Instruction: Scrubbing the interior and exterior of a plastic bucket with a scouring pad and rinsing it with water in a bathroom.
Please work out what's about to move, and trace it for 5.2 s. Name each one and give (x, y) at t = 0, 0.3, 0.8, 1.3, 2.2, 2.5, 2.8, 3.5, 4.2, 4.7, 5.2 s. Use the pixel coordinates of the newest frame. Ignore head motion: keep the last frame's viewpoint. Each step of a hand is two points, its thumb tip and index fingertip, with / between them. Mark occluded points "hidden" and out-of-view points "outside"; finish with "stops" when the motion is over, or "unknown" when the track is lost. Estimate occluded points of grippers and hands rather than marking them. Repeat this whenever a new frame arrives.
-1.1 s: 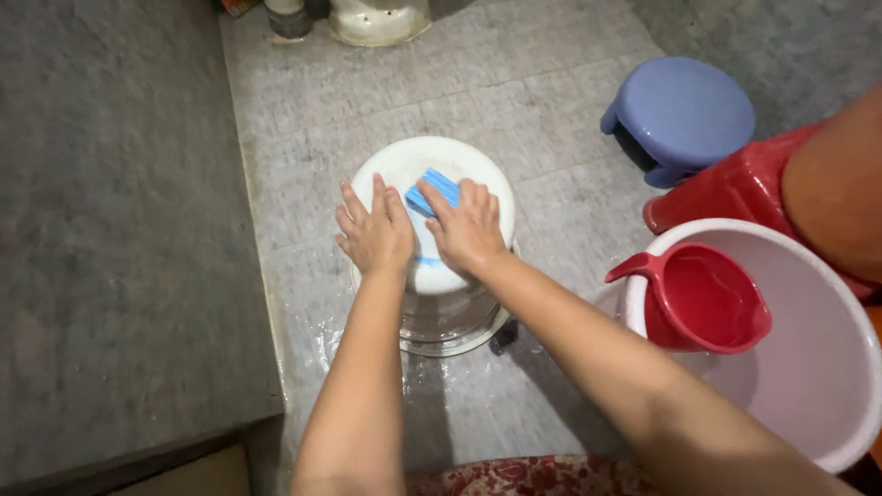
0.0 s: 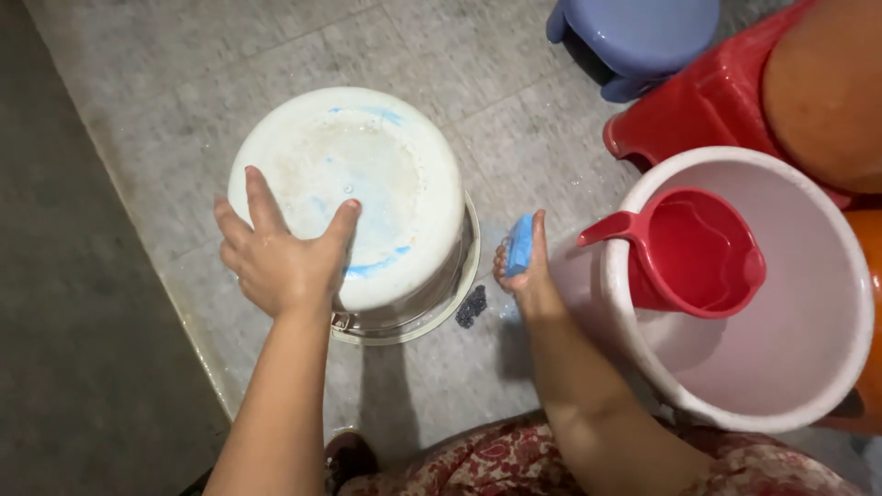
white plastic bucket: (353, 209) (359, 210) (351, 214) (358, 231) (367, 240) (368, 230) (364, 232) (358, 221) (355, 244) (367, 242) (363, 242)
blue soap bar: (520, 245) (510, 216) (522, 209) stops
dark scouring pad: (471, 306) (471, 306) (478, 300) (358, 117) hidden hidden hidden (482, 196) (442, 167) (441, 158) (440, 150)
left hand: (359, 213)/(250, 171) (361, 214)/(257, 172) (332, 209)/(250, 173) (292, 212)/(242, 183) (305, 215)/(248, 190) (310, 213)/(252, 185) (314, 211)/(256, 183) (310, 220)/(241, 198) (332, 215)/(237, 169) (338, 217)/(222, 188) (347, 222)/(233, 192)
right hand: (534, 213)/(509, 234) (512, 221)/(511, 221) (469, 294)/(483, 275) (374, 130)/(373, 91) (336, 97)/(336, 94) (488, 217)/(488, 217) (348, 102)/(364, 92) (419, 197)/(472, 161) (441, 170)/(444, 144) (278, 134)/(282, 132) (426, 158)/(443, 154)

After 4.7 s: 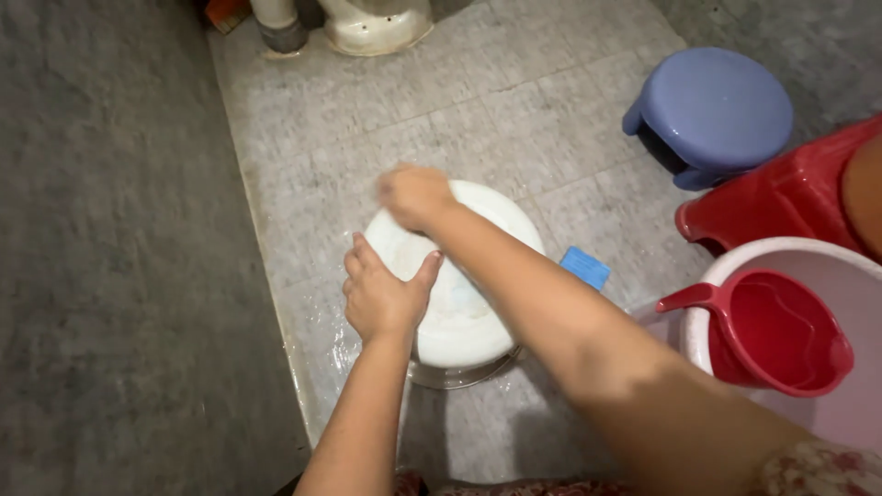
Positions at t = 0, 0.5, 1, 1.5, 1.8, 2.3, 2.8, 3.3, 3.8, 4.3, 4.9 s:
white plastic bucket: (458, 282) (455, 282) (453, 286) (460, 286) (456, 287) (440, 259) (457, 273) (451, 277) (453, 274) (451, 275) (426, 274)
dark scouring pad: (524, 219) (524, 215) (518, 208) (518, 209) (518, 210) (500, 189) (540, 265) (530, 262) (521, 260) (511, 257) (492, 192)
left hand: (439, 260)/(355, 233) (444, 264)/(361, 236) (442, 263)/(354, 241) (445, 263)/(360, 239) (443, 263)/(356, 240) (465, 297)/(362, 309) (435, 246)/(360, 210) (437, 249)/(368, 211) (433, 249)/(365, 210) (433, 245)/(362, 213) (439, 295)/(344, 292)
right hand: (393, 195)/(394, 194) (506, 219)/(519, 217) (494, 224)/(513, 205) (456, 176)/(474, 189) (484, 230)/(507, 208) (479, 206)/(488, 177) (506, 272)/(534, 235) (385, 189)/(396, 184) (486, 227)/(518, 222) (463, 279)/(504, 231) (471, 207)/(480, 184)

